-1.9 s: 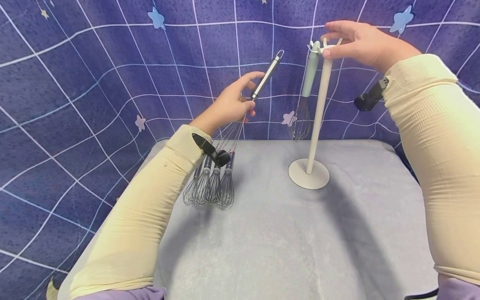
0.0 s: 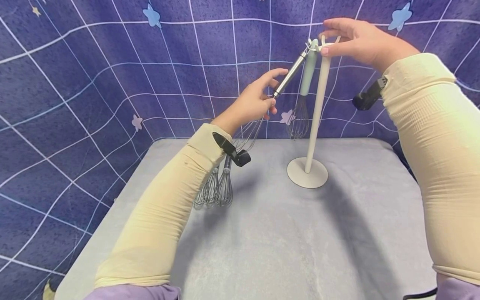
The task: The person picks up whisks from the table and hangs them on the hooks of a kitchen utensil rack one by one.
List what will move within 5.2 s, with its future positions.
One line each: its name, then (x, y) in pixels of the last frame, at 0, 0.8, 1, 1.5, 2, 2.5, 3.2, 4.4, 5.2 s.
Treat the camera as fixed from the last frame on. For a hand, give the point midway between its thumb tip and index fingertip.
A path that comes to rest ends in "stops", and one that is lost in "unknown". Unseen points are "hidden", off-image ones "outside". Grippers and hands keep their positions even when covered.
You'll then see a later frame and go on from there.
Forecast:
large steel whisk with loop handle: (274, 97) (284, 103) (288, 105) (293, 106) (298, 105) (298, 104) (298, 103) (302, 101) (302, 101)
left hand: (275, 86) (283, 93) (285, 95) (290, 96) (293, 104) (292, 104) (292, 104) (286, 134) (239, 134)

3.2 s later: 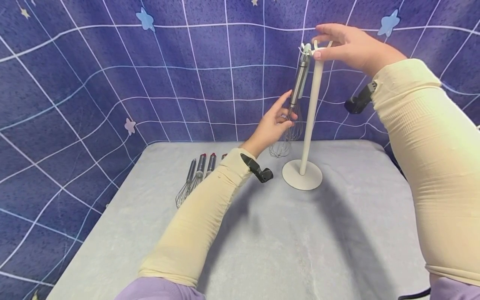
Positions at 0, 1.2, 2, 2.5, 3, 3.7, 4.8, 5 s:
left hand: (287, 107) (280, 136) (234, 137) (206, 143) (189, 154) (186, 168) (184, 178) (183, 176)

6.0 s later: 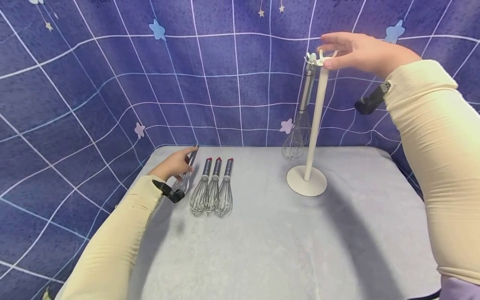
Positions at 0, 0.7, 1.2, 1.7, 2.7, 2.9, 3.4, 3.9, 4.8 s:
small slim steel whisk: (187, 168) (206, 148) (226, 131) (239, 121) (270, 107) (277, 107) (289, 108) (295, 112) (304, 112)
left hand: (191, 159) (210, 138) (230, 121) (242, 110) (275, 95) (282, 94) (294, 95) (299, 99) (300, 123)

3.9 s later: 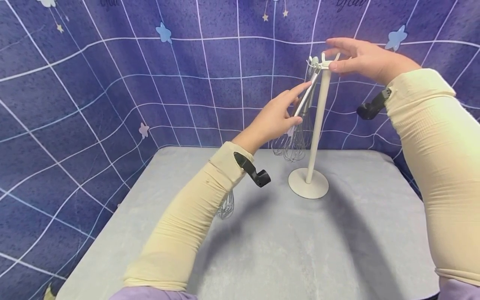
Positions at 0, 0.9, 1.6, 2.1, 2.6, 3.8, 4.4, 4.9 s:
small slim steel whisk: (297, 114) (306, 115) (308, 117) (311, 115) (311, 115) (311, 115) (310, 114) (311, 110)
left hand: (302, 102) (302, 125) (301, 136) (295, 140) (272, 140) (209, 154) (193, 162) (189, 164)
right hand: (322, 55) (322, 55) (321, 54) (327, 52) (324, 53) (321, 53) (319, 52) (324, 43)

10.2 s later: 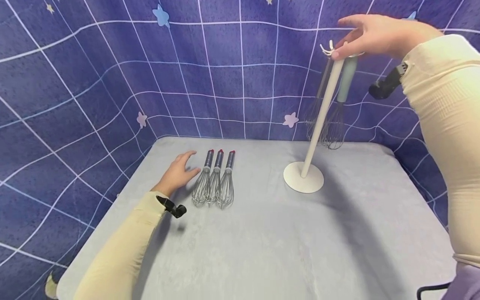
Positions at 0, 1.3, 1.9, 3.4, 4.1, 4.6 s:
steel whisk with red tip: (206, 170) (207, 169) (203, 164) (200, 153) (209, 131) (223, 117)
left hand: (192, 160) (205, 162) (199, 158) (198, 146) (204, 123) (219, 107)

